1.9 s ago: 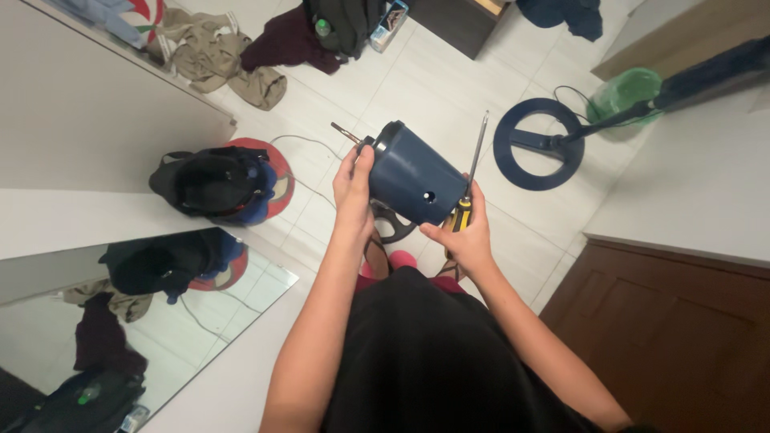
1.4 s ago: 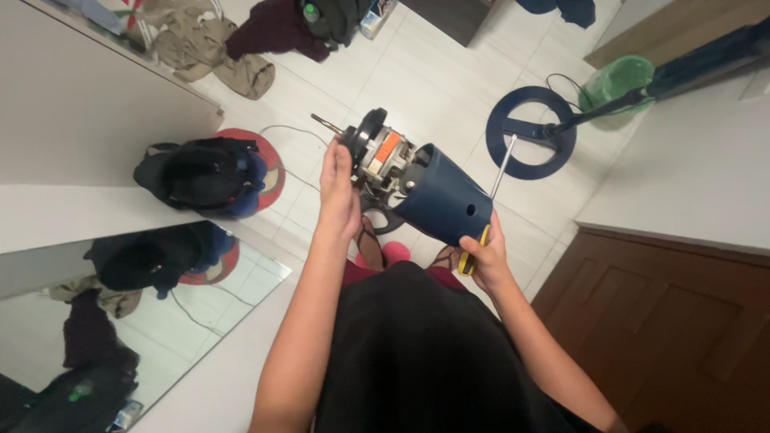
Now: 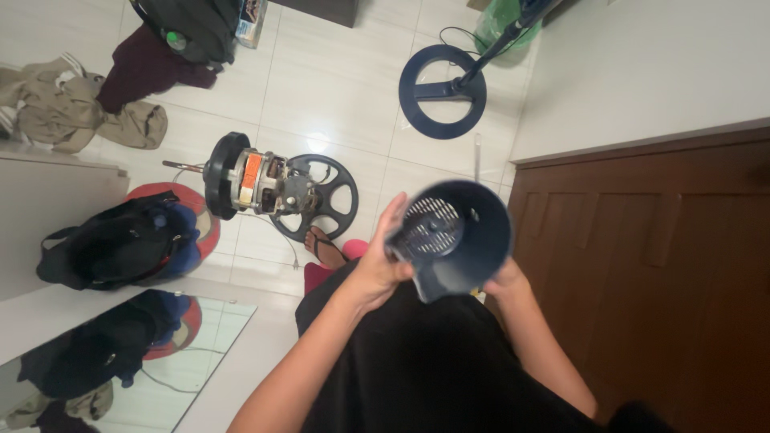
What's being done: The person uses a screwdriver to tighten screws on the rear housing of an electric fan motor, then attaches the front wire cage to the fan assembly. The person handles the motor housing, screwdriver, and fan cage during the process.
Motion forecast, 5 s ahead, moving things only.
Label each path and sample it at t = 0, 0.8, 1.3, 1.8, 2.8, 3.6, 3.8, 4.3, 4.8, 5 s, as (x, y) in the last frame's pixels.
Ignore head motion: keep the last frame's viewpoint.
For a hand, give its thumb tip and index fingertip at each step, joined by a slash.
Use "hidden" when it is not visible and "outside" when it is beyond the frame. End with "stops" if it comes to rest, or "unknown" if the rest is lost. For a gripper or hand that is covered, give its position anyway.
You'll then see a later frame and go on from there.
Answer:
dark blue motor housing cover: (452, 238) (445, 212) (441, 215) (441, 219) (463, 260) (446, 326) (459, 340) (467, 346) (446, 356) (430, 355)
yellow and black screwdriver: (478, 241) (501, 256) (486, 249) (478, 246) (437, 194) (488, 186) (498, 184) (478, 205) (435, 222) (415, 237)
left hand: (411, 269)/(402, 194) (421, 241)/(394, 173) (420, 243)/(391, 174) (419, 249)/(391, 176) (435, 284)/(430, 204) (421, 243)/(451, 260) (467, 250)/(471, 265) (461, 243)/(466, 249) (439, 262)/(440, 254) (421, 265)/(421, 261)
right hand: (472, 242)/(449, 225) (520, 292)/(499, 243) (503, 284)/(484, 237) (490, 274)/(481, 236) (456, 246)/(446, 236) (480, 209)/(470, 193) (488, 208)/(480, 190) (471, 228)/(462, 207) (441, 267)/(415, 243) (428, 279)/(401, 262)

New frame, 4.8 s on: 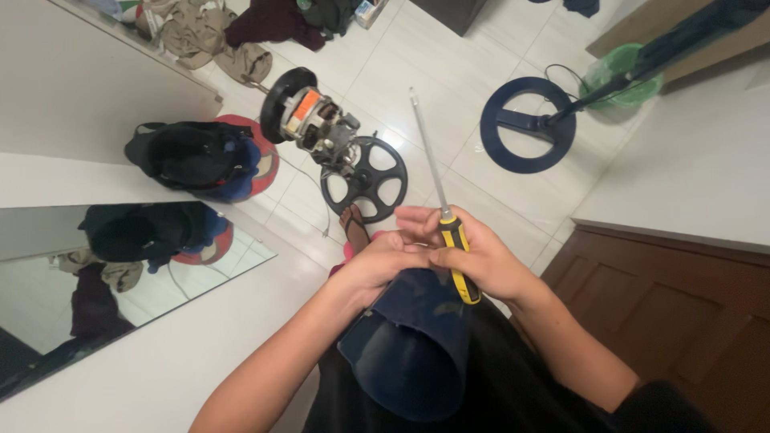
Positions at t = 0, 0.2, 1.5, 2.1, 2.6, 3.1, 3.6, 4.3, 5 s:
dark blue motor housing cover: (407, 345) (394, 340) (376, 326) (372, 327) (369, 327) (350, 328) (297, 328) (290, 326) (303, 324)
yellow and black screwdriver: (445, 210) (420, 216) (484, 277) (483, 278) (477, 278) (447, 246) (395, 212) (393, 207) (395, 203)
small silver screw: hidden hidden (407, 237) (405, 241) (397, 245) (386, 190) (349, 163) (345, 161) (350, 156)
left hand: (437, 254)/(442, 249) (420, 253)/(423, 251) (398, 236)/(408, 232) (399, 242)/(409, 238) (391, 244)/(398, 241) (343, 241)/(390, 257) (298, 276)/(319, 282) (296, 275)/(316, 282) (293, 272)/(321, 280)
right hand: (434, 255)/(419, 222) (417, 261)/(398, 233) (489, 310)/(477, 270) (491, 313)/(478, 273) (481, 308)/(470, 265) (456, 276)/(450, 254) (406, 235)/(405, 217) (404, 230)/(403, 212) (414, 215)/(408, 210)

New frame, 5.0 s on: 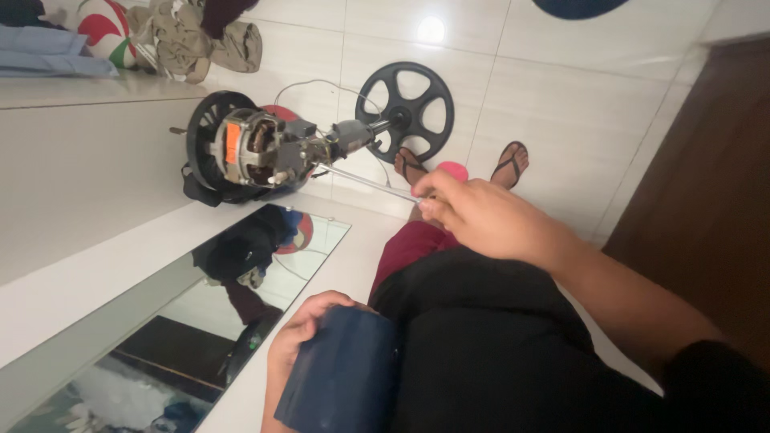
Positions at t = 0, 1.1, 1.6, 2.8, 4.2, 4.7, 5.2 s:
dark blue motor housing cover: (343, 370) (343, 367) (347, 364) (360, 324) (369, 276) (370, 274) (377, 274)
yellow and black screwdriver: (398, 194) (414, 181) (414, 180) (427, 167) (442, 163) (450, 163) (450, 167)
small silver screw: (319, 165) (325, 163) (326, 160) (345, 149) (357, 136) (362, 128) (359, 127)
left hand: (312, 321)/(351, 309) (314, 321)/(350, 304) (320, 318)/(355, 300) (327, 278)/(359, 262) (329, 250)/(351, 241) (329, 247)/(352, 243) (338, 248)/(361, 243)
right hand: (425, 203)/(420, 193) (442, 187)/(433, 184) (437, 197)/(427, 182) (445, 178)/(440, 167) (458, 168)/(457, 167) (462, 182)/(464, 164) (457, 169)/(461, 169)

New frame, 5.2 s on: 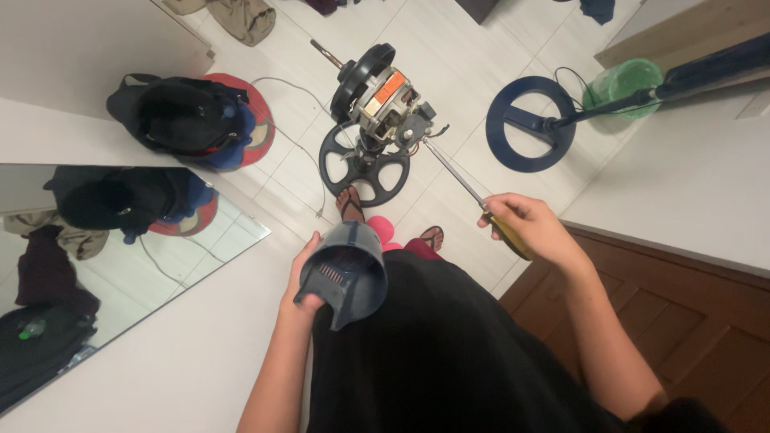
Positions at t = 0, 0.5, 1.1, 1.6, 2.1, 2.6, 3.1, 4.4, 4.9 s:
dark blue motor housing cover: (344, 273) (383, 255) (405, 258) (405, 248) stops
left hand: (316, 233)/(342, 238) (370, 211)/(385, 205) (433, 188)/(440, 167) (420, 140)/(442, 142) (423, 142)/(441, 138) (423, 141)/(442, 139) stops
right hand: (491, 204)/(481, 208) (494, 223)/(486, 207) (504, 219)/(499, 204) (496, 228)/(519, 207) (488, 225)/(514, 209) (489, 243)/(504, 229) (496, 238)/(506, 214) (494, 227)/(498, 207) (486, 228)/(493, 202)

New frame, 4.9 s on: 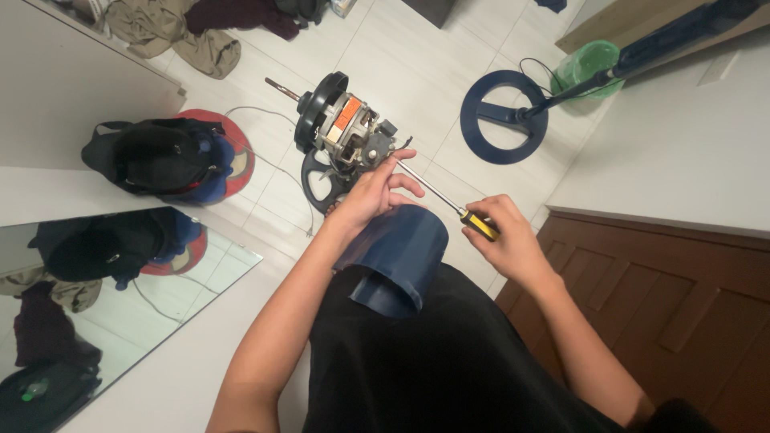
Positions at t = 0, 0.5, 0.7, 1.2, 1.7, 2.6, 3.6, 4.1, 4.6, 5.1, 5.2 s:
dark blue motor housing cover: (395, 259) (397, 259) (401, 259) (378, 265) (365, 267) (402, 273) (442, 214) (390, 161) (361, 145) (354, 138) (357, 133)
yellow and black screwdriver: (455, 208) (465, 214) (487, 208) (412, 159) (418, 152) (467, 191) (487, 165) (462, 94) (429, 83) (435, 78) (441, 71)
pedestal fan with motor: (346, 125) (347, 125) (345, 125) (346, 129) (351, 126) (342, 126) (342, 126) (342, 126) (326, 116) (321, 107) (323, 103)
left hand: (391, 157)/(415, 153) (389, 159)/(412, 158) (386, 161)/(411, 158) (374, 173)/(390, 182) (350, 177)/(372, 172) (386, 214)/(396, 232) (458, 235)/(407, 198) (373, 167)/(357, 155) (340, 154)/(346, 154) (334, 137)/(321, 139) (330, 134)/(313, 141)
right hand: (463, 231)/(467, 205) (472, 239)/(477, 219) (462, 225)/(464, 220) (395, 160)/(393, 171) (399, 159)/(395, 159) (444, 210)/(445, 210) (464, 180)/(467, 176) (439, 119)/(440, 112) (406, 113)/(409, 108) (408, 99)/(412, 93) (417, 96)/(422, 90)

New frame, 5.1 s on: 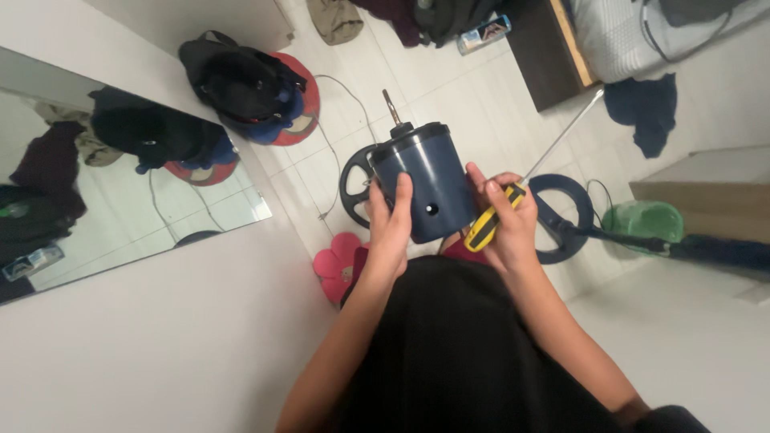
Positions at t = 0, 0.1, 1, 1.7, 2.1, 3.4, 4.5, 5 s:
dark blue motor housing cover: (423, 186) (428, 184) (438, 181) (506, 209) (431, 169) (305, 142) (298, 155) (303, 159)
yellow and black screwdriver: (525, 182) (533, 178) (516, 206) (566, 215) (513, 186) (427, 174) (456, 170) (474, 181)
pedestal fan with motor: (411, 144) (415, 142) (423, 146) (483, 176) (409, 161) (335, 153) (319, 164) (327, 163)
left hand: (408, 177)/(393, 166) (406, 174)/(385, 164) (439, 234)/(426, 152) (511, 258)/(490, 187) (453, 217)/(397, 140) (316, 157)/(256, 81) (322, 163)/(244, 96) (316, 176)/(250, 107)
right hand: (491, 184)/(496, 181) (499, 185)/(506, 182) (488, 215)/(493, 208) (542, 217)/(548, 211) (490, 187)/(495, 180) (402, 181)/(402, 171) (439, 170)/(436, 167) (448, 156)/(445, 154)

